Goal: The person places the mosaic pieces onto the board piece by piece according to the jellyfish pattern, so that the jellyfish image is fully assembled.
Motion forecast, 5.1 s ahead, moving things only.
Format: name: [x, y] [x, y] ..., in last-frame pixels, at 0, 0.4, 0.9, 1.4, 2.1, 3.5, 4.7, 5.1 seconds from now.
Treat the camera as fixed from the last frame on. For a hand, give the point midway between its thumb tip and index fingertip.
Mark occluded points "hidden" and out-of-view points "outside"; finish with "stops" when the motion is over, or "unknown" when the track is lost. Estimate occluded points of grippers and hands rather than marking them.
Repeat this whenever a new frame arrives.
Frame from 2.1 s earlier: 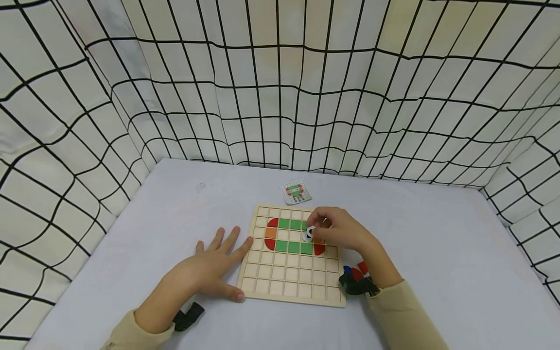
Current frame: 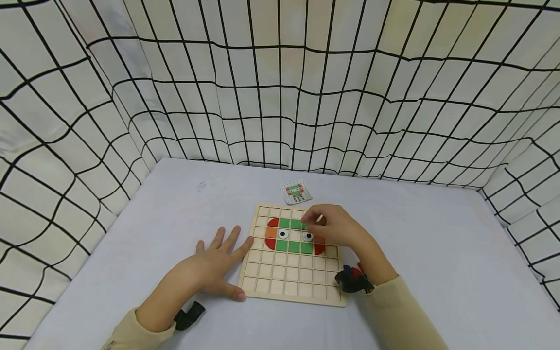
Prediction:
green square tile: [367, 287] [367, 287] [367, 287] [369, 290] [362, 271] [342, 260] [314, 261] [304, 258]
right hand: [294, 226] [330, 233] [345, 245] [351, 277] [348, 272] [327, 260] [306, 260] [295, 256]

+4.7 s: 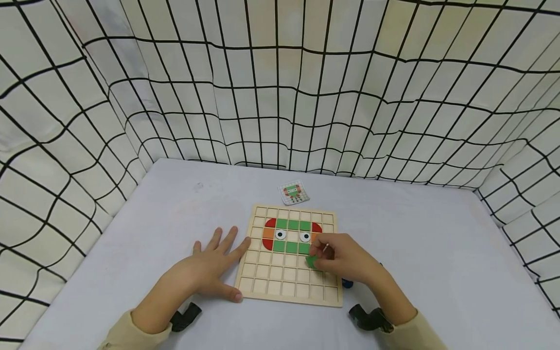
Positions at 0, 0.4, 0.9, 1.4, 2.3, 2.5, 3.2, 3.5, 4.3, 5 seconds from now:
green square tile: [312, 262] [301, 258] [292, 259] stops
red quarter-circle tile: [359, 263] [359, 263] [359, 263] [359, 263] [359, 263] [359, 263] [359, 263] [359, 263] [358, 260] [360, 252]
right hand: [303, 260] [292, 257] [282, 256] [284, 259] [285, 257] [289, 254] [314, 243] [326, 240] [339, 262] [344, 252]

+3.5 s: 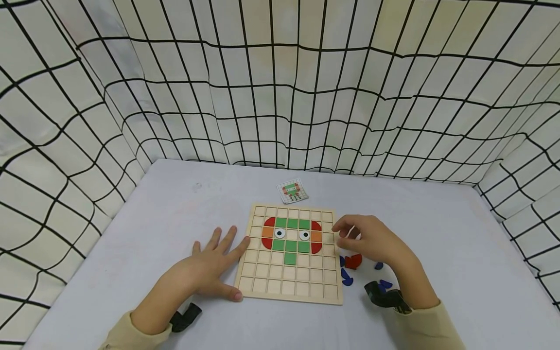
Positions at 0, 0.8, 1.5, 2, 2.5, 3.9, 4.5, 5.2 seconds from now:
red quarter-circle tile: [357, 259] [357, 258] [359, 250] [359, 248] [349, 243] [321, 245] [310, 251] [307, 256]
right hand: [325, 238] [338, 260] [344, 250] [345, 251] [339, 244] [310, 243] [299, 250] [297, 255]

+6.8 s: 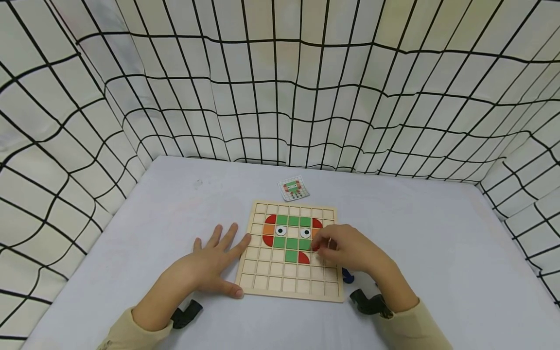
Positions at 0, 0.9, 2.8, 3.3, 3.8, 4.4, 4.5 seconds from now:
red quarter-circle tile: hidden [347, 250] [336, 240] [337, 233] [337, 233] [330, 240] [327, 241]
right hand: [305, 250] [333, 239] [326, 243] [321, 234] [321, 235] [316, 237] [315, 237]

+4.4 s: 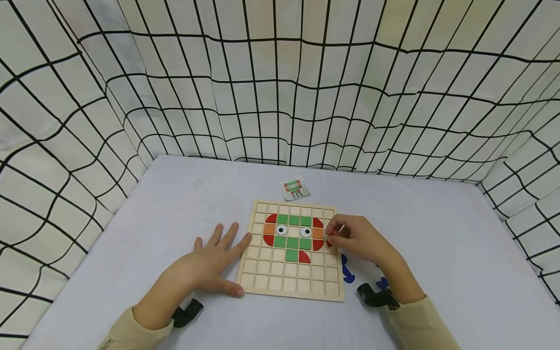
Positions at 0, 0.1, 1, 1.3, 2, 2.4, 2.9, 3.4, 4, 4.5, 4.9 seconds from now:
red quarter-circle tile: [331, 239] [328, 240] [295, 235] [286, 245] [278, 255] stops
blue half-circle tile: [380, 263] [380, 263] [380, 263] [380, 263] [380, 263] [380, 263] [380, 263] [380, 263] [381, 263] [377, 263] [362, 253]
right hand: [316, 237] [315, 237] [284, 230] [277, 242] [269, 255] [268, 256] [280, 242] [337, 232] [366, 260] [365, 263] [345, 255]

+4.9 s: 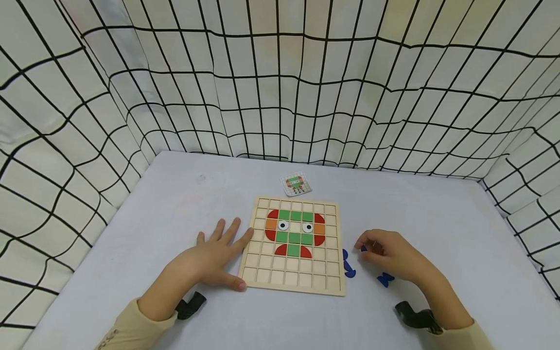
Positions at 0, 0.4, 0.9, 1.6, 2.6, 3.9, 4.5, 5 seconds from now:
blue half-circle tile: [363, 249] [339, 249] [319, 256] [304, 262] stops
small cluster of blue tiles: [385, 279] [385, 279] [385, 279] [385, 279] [385, 279] [385, 279] [383, 281] [364, 265]
right hand: [346, 250] [323, 251] [308, 258] [292, 264] [297, 264] [347, 237] [367, 269] [350, 266]

